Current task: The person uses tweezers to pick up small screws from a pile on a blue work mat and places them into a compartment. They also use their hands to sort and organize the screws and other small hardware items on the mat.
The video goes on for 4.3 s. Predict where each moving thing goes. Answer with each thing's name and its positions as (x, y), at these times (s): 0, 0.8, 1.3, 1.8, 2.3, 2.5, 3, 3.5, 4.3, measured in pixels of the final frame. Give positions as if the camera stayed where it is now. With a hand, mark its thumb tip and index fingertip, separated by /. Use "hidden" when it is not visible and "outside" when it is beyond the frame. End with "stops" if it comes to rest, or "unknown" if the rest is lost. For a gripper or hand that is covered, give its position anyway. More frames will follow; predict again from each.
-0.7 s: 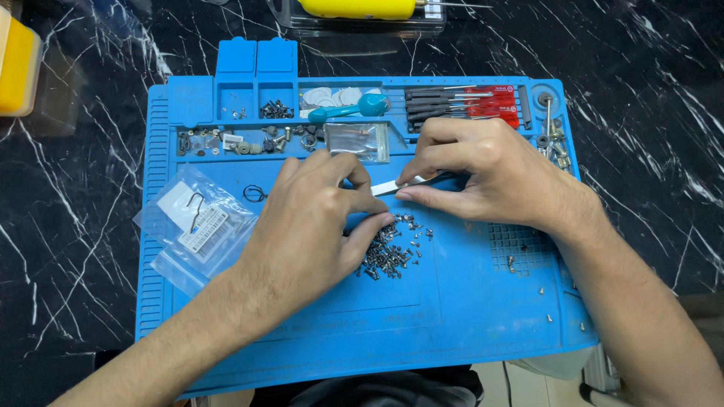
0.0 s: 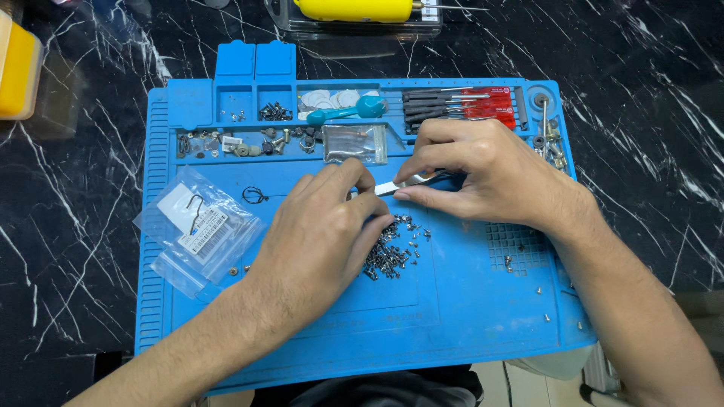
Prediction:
small dark screw: hidden (417, 236) (414, 230) (381, 154) (260, 171) (211, 145) (230, 97) hidden hidden
left hand: (388, 219)/(377, 214) (381, 207)/(374, 197) (375, 201)/(372, 196) (203, 77)/(217, 50) (195, 87)/(213, 50) (187, 88)/(213, 53) (201, 85)/(224, 54) (287, 136)/(295, 114) (375, 230)/(387, 214)
right hand: (399, 195)/(399, 181) (426, 234)/(422, 238) (427, 232)/(422, 237) (385, 160)/(388, 156) (244, 178)/(281, 177) (215, 150)/(229, 151) (237, 99)/(235, 92) (397, 224)/(389, 213) (426, 240)/(423, 232)

